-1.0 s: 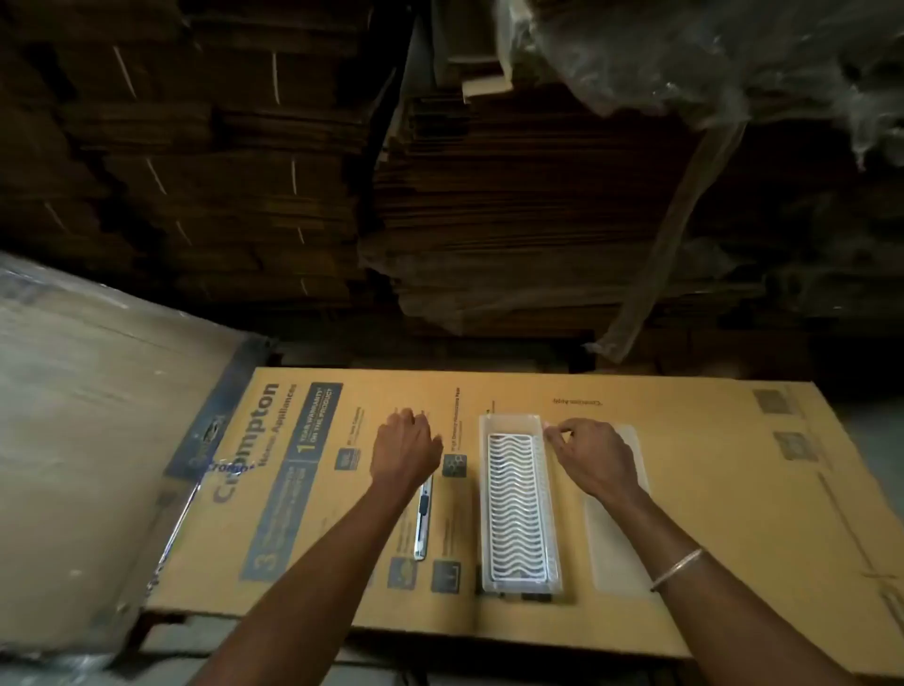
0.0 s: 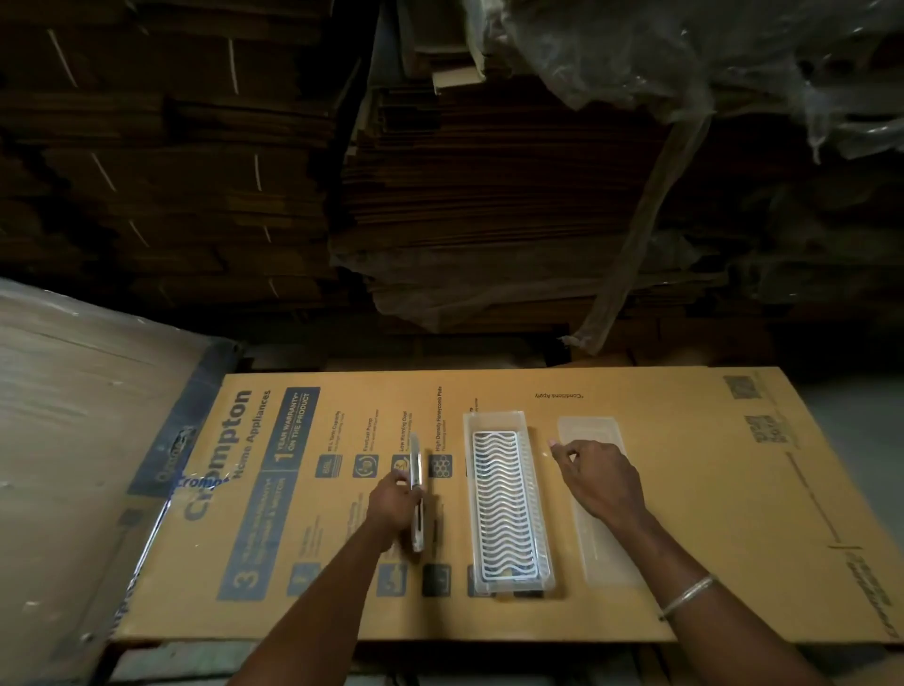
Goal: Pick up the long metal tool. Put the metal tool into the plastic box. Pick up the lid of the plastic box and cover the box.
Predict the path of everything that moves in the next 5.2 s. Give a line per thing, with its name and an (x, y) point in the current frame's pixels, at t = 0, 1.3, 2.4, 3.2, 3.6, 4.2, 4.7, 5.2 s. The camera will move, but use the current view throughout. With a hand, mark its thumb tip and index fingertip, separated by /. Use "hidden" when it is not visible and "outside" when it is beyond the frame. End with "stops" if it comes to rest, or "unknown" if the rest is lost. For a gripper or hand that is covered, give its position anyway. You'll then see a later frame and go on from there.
long metal utility knife: (417, 495) (441, 467) (512, 490) (511, 506) stops
translucent plastic lid: (602, 498) (602, 498) (602, 498) (593, 487) (545, 464) (507, 494) stops
left hand: (427, 492)/(418, 492) (442, 475)/(435, 440) (503, 493)/(490, 472) (478, 469)/(477, 454) (472, 480)/(459, 472) (473, 496)/(469, 490) (490, 572)/(470, 560) (489, 588)/(470, 540)
right hand: (554, 439)/(561, 449) (554, 433)/(561, 449) (573, 535)/(633, 495) (562, 522)/(616, 480) (511, 519)/(563, 466) (467, 538)/(519, 481) (540, 516)/(513, 477) (529, 513)/(519, 417)

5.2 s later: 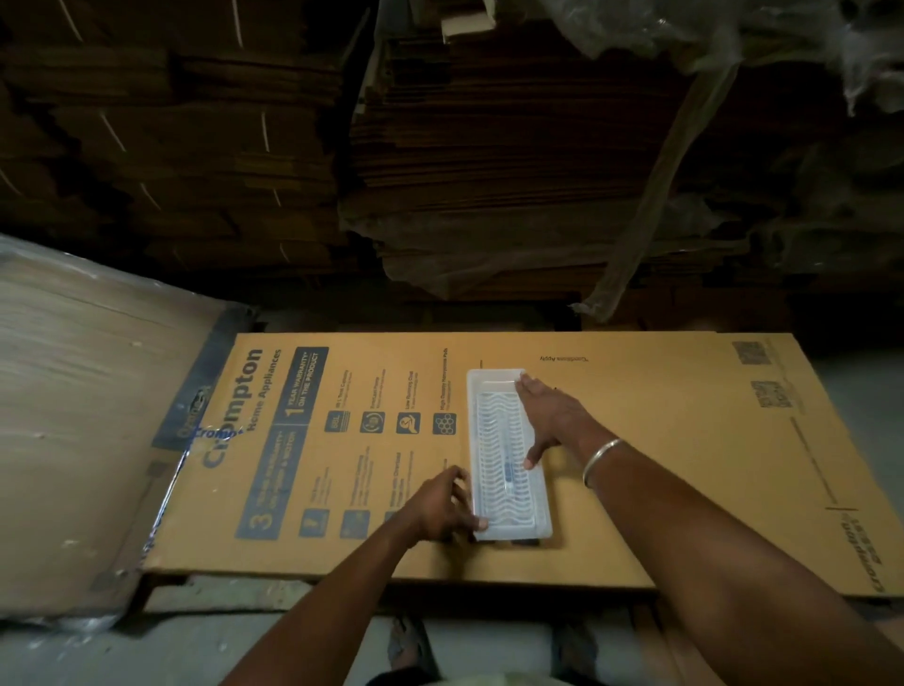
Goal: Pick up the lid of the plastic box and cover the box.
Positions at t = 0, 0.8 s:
left hand: (487, 532)/(470, 489) (496, 467)/(475, 432)

